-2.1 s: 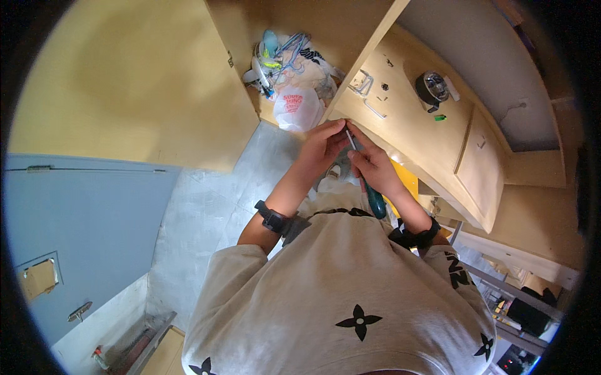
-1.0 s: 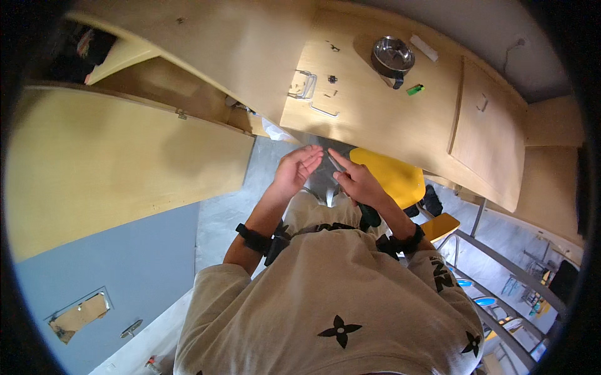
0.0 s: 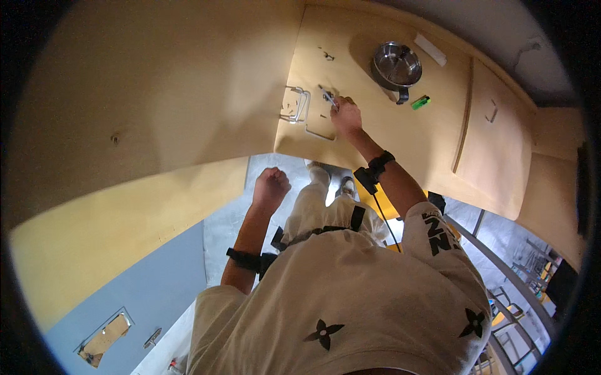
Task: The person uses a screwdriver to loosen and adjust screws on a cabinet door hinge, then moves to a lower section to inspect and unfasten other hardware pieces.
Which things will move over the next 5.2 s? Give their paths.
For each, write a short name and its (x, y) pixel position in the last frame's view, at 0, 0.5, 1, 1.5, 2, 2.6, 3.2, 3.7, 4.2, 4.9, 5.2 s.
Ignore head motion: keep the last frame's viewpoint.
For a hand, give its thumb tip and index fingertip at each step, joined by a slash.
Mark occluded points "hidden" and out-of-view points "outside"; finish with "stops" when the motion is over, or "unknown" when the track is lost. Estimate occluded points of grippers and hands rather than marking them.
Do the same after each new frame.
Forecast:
green-handled screwdriver: (333, 102) (341, 95) (323, 117) (326, 95) (334, 63) (340, 100) (345, 141) (337, 66) (332, 66) (334, 58) (340, 59)
small dark metal lock piece: (327, 97) (327, 97) (327, 97) (326, 96) (330, 66) (334, 71) stops
U-shaped metal handle: (318, 135) (318, 135) (318, 135) (318, 135) (318, 135) (318, 135) (331, 138) (337, 138) stops
left hand: (274, 169)/(273, 177) (273, 166)/(270, 175) (280, 163)/(277, 173) (275, 170)/(274, 177) (263, 174)/(262, 184) (274, 169)/(273, 177) (278, 173)/(277, 179) (266, 181)/(266, 188) stops
right hand: (335, 109)/(336, 102) (342, 101)/(342, 93) (323, 119)/(324, 113) (328, 100)/(331, 88) (329, 70)/(333, 63) (335, 102)/(340, 93) (339, 142)/(342, 135) (334, 72)/(340, 63) (333, 70)/(333, 62) (336, 63)/(339, 58) (339, 65)/(347, 59)

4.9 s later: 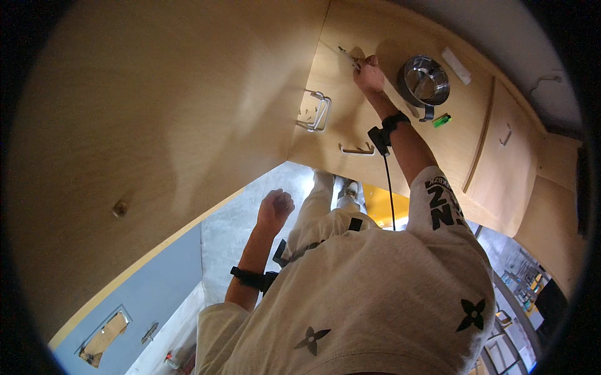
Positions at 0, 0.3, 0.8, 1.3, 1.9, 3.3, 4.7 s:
green-handled screwdriver: (355, 62) (361, 63) (351, 66) (357, 76) (307, 177) (274, 212) (253, 136)
wooden cabinet door: (131, 270) (131, 270) (131, 270) (131, 270) (131, 270) (131, 270) (191, 184)
left hand: (280, 190)/(278, 199) (282, 189)/(280, 197) (278, 190)/(277, 198) (273, 173)/(297, 169) (300, 183)/(313, 179) (259, 218)/(264, 211) (207, 221)/(208, 222)
right hand: (357, 68)/(360, 61) (360, 69)/(368, 64) (351, 71)/(352, 58) (353, 87)/(358, 74) (313, 184)/(316, 176) (274, 206)/(274, 205) (247, 140)/(246, 135)

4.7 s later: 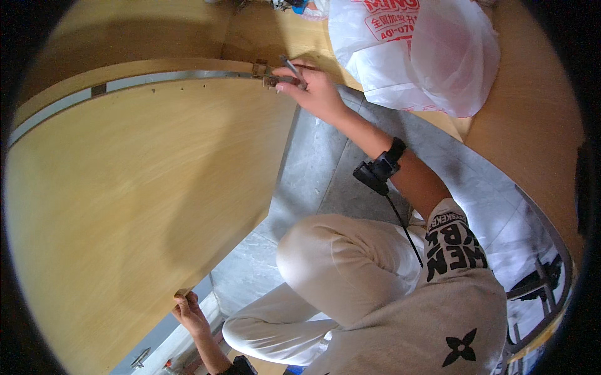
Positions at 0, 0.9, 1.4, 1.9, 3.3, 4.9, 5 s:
green-handled screwdriver: (300, 78) (296, 90) (352, 143) (389, 168) (385, 154) (347, 112) (345, 112)
wooden cabinet door: (141, 202) (155, 200) (132, 203) stops
left hand: (174, 295)/(179, 290) (188, 298)/(187, 290) (305, 219)/(310, 211) (316, 133)/(328, 131) (315, 138)/(318, 133) (278, 91)/(290, 82) (274, 92)/(286, 82)
right hand: (280, 87)/(278, 72) (275, 96)/(279, 80) (349, 151)/(344, 137) (384, 168)/(371, 143) (395, 163)/(359, 146) (386, 140)/(375, 109) (384, 138)/(372, 108)

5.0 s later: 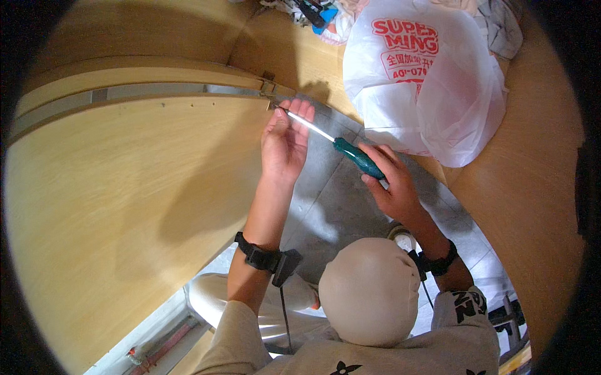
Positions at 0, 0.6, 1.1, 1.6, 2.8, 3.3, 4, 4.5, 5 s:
green-handled screwdriver: (339, 143) (336, 139) (336, 134) (335, 136) (335, 136) (336, 136) (336, 136) (338, 134) (339, 128)
left hand: (276, 108)/(290, 101) (275, 110)/(285, 104) (296, 112)/(304, 107) (308, 111)/(315, 108) (282, 109)/(291, 99) (283, 105)/(288, 99) (281, 109)/(285, 97) (284, 107)/(288, 97) (285, 106)/(289, 97)
right hand: (370, 175)/(365, 145) (372, 169)/(368, 140) (367, 161)/(374, 137) (372, 159)/(373, 142) (368, 160)/(365, 146) (366, 164)/(369, 143) (368, 163)/(371, 142) (371, 161)/(374, 141) (381, 146)/(372, 143)

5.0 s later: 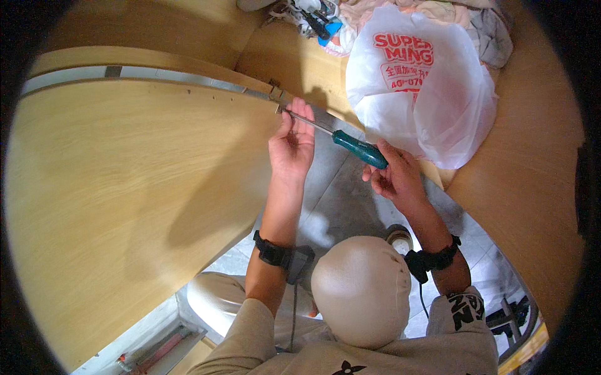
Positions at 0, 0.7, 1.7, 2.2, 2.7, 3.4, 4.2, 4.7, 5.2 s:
left hand: (284, 114)/(288, 105) (283, 112)/(287, 107) (286, 116)/(290, 108) (286, 116)/(290, 108) (285, 114)/(290, 108) (285, 117)/(286, 108) (296, 119)/(299, 111) (296, 117)/(299, 112) (300, 116)/(308, 109)
right hand: (377, 155)/(369, 152) (367, 175)/(368, 158) (364, 176)/(370, 152) (364, 174)/(371, 153) (370, 167)/(371, 147) (370, 169)/(371, 146) (375, 170)/(377, 148) (373, 171)/(376, 148) (376, 163)/(371, 152)

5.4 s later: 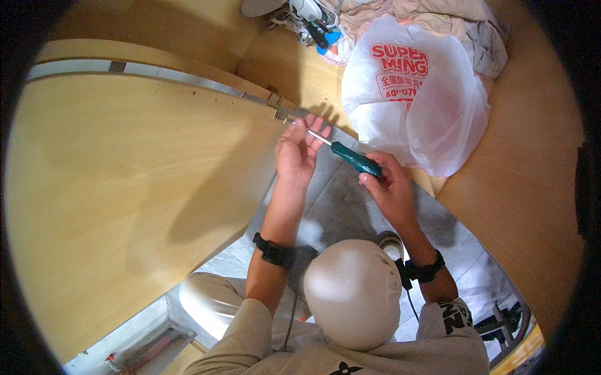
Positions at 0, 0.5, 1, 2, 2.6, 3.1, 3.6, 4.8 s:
left hand: (300, 122)/(304, 116) (325, 127)/(329, 124) (339, 136)/(337, 131) (343, 136)/(343, 124) (342, 137)/(341, 130) (336, 134)/(340, 127) (305, 122)/(311, 112) (299, 119)/(304, 107)
right hand: (369, 172)/(371, 155) (370, 173)/(368, 162) (368, 164)/(370, 153) (374, 167)/(374, 152) (368, 159)/(372, 145) (367, 155)/(361, 153) (369, 163)/(363, 152) (363, 166)/(359, 147)

